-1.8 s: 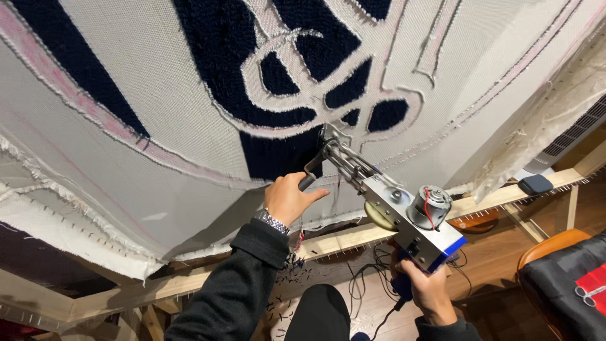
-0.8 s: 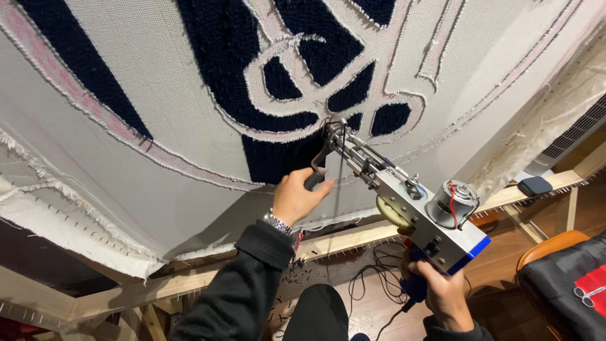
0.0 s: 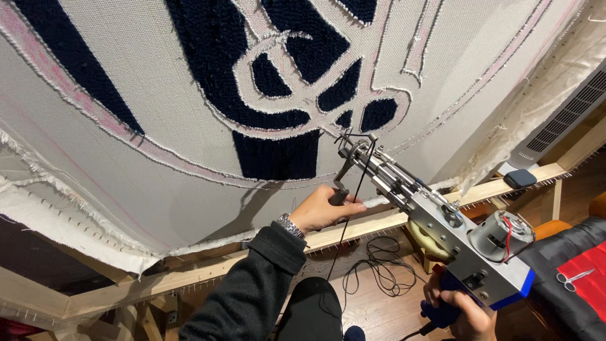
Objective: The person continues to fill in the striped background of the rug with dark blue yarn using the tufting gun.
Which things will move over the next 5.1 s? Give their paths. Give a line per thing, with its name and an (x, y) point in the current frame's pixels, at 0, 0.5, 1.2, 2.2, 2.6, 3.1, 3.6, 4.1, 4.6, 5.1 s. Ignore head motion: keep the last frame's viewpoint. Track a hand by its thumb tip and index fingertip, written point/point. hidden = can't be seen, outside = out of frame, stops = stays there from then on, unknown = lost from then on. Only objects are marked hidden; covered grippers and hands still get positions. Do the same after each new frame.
silver and blue tufting gun: (447, 237) (457, 242) (436, 246) (432, 255) (432, 257) (432, 256) (431, 256) (414, 249) (395, 244) (393, 243)
left hand: (364, 208)/(361, 210) (323, 139)/(319, 132) (343, 208)/(348, 204) (349, 232)/(337, 230) (344, 233)/(340, 236) (339, 236)/(333, 235) (338, 246)/(331, 243) (340, 236)/(330, 235) (328, 234)/(316, 236) (327, 232)/(315, 234)
right hand: (446, 294)/(436, 273) (454, 300)/(437, 271) (439, 302)/(422, 274) (435, 306)/(423, 290) (435, 310)/(423, 289) (434, 310)/(423, 289) (435, 309)/(423, 287) (414, 305)/(414, 287) (398, 298)/(395, 286) (398, 296)/(394, 283)

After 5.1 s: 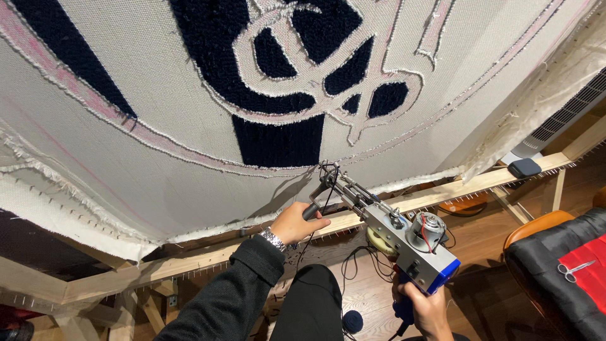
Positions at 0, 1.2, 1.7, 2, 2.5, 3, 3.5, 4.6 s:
silver and blue tufting gun: (398, 233) (384, 208) (383, 205) (388, 200) (391, 189) (396, 182) (400, 176) (449, 217)
left hand: (330, 222)/(317, 223) (326, 200)/(304, 201) (327, 193)/(304, 197) (327, 189)/(303, 191) (327, 181)/(300, 185) (329, 173)/(302, 177) (330, 165)/(303, 169) (369, 203)/(364, 206)
right hand: (401, 286)/(397, 273) (386, 257)/(392, 259) (388, 254)/(392, 251) (389, 250)/(391, 252) (394, 244)/(392, 245) (394, 238)/(400, 233) (397, 232)/(396, 213) (448, 278)/(445, 264)

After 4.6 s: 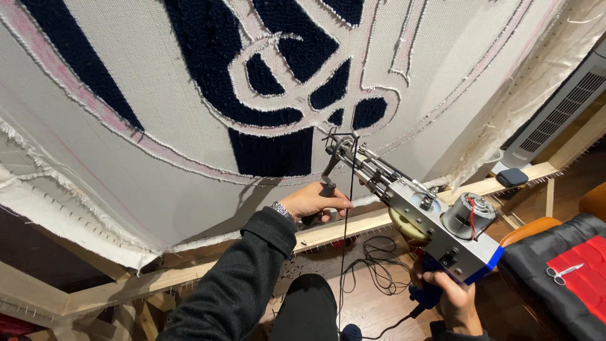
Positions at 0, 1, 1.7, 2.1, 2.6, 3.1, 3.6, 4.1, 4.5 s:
silver and blue tufting gun: (425, 216) (386, 230) (377, 219) (367, 210) (372, 210) (376, 204) (380, 198) (384, 191) (384, 182)
left hand: (352, 205)/(348, 209) (334, 226)/(326, 231) (328, 216)/(321, 222) (322, 204)/(313, 207) (323, 201)/(314, 196) (324, 194)/(312, 189) (324, 186)/(312, 184) (324, 178)/(312, 177) (325, 172)/(299, 175)
right hand: (428, 275)/(425, 262) (396, 283)/(393, 276) (384, 271)/(384, 264) (376, 256)/(377, 254) (379, 256)/(379, 250) (380, 254)/(377, 246) (383, 249)/(381, 241) (387, 244)/(388, 243) (385, 235)/(380, 221)

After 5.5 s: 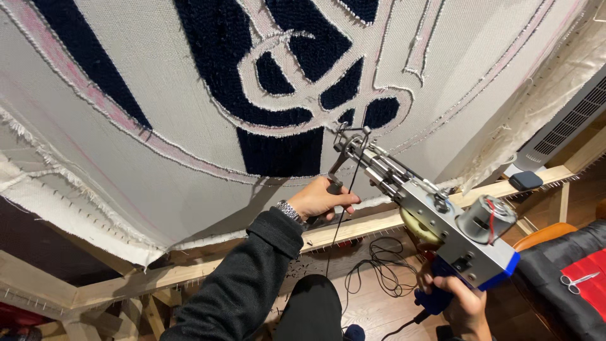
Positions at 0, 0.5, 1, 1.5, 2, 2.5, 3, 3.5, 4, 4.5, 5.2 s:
silver and blue tufting gun: (434, 224) (413, 234) (399, 234) (394, 225) (377, 214) (380, 215) (371, 221) (374, 218) (380, 213) (374, 213) (379, 209)
left hand: (358, 199)/(355, 205) (350, 229)/(336, 230) (339, 233)/(328, 235) (336, 226)/(326, 229) (331, 204)/(318, 200) (335, 206)/(318, 199) (326, 204)/(309, 201) (326, 202)/(308, 201) (328, 201)/(305, 202) (326, 199)/(306, 201) (329, 196)/(306, 199)
right hand: (438, 282)/(437, 269) (420, 293)/(417, 276) (407, 287)/(399, 264) (401, 276)/(393, 257) (385, 261)/(389, 257) (387, 261)/(392, 258) (373, 267)/(376, 272) (377, 265)/(379, 265) (376, 254)/(380, 259) (378, 260)/(383, 263) (384, 257)/(389, 254)

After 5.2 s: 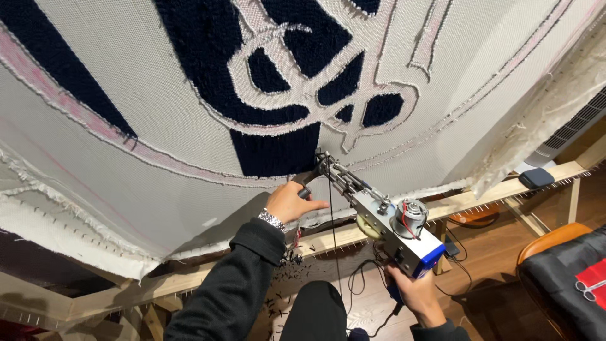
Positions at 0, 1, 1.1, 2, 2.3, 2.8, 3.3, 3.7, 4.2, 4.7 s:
silver and blue tufting gun: (384, 217) (394, 205) (389, 208) (374, 220) (377, 220) (404, 230) (431, 251) (440, 266) (423, 250) (413, 237)
left hand: (330, 205)/(306, 208) (334, 198)/(301, 201) (329, 198)/(302, 202) (299, 187)/(293, 194) (297, 186)/(294, 190) (338, 211)/(337, 204) (355, 235)/(351, 243) (361, 247)/(351, 253) (350, 233)/(343, 240) (348, 225)/(343, 230)
right hand: (390, 268)/(395, 264) (403, 255)/(409, 251) (393, 258)/(398, 249) (375, 271)/(380, 261) (377, 272)/(380, 268) (405, 280)/(404, 268) (432, 312)/(422, 293) (442, 329)/(428, 303) (424, 308)/(410, 284) (413, 297)/(402, 273)

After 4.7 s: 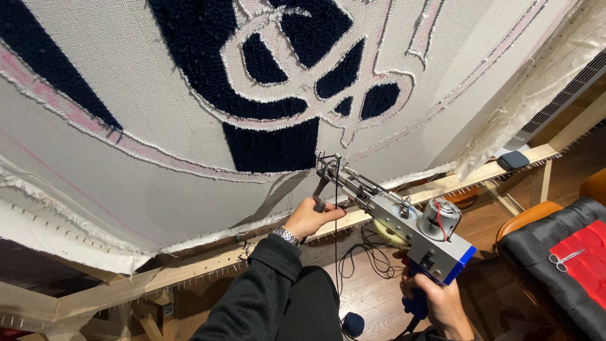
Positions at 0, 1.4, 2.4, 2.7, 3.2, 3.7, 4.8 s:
silver and blue tufting gun: (407, 222) (387, 211) (372, 211) (373, 212) (385, 217) (419, 246) (430, 291)
left hand: (345, 212)/(339, 218) (337, 190)/(323, 187) (326, 184)/(291, 186) (326, 181)/(290, 182) (330, 190)/(318, 196) (351, 218)/(345, 227) (336, 273)/(332, 287)
right hand: (408, 279)/(397, 256) (394, 262)/(401, 257) (369, 258)/(373, 264) (371, 261)/(376, 262) (381, 264)/(386, 264) (415, 299)/(407, 272) outside/(436, 339)

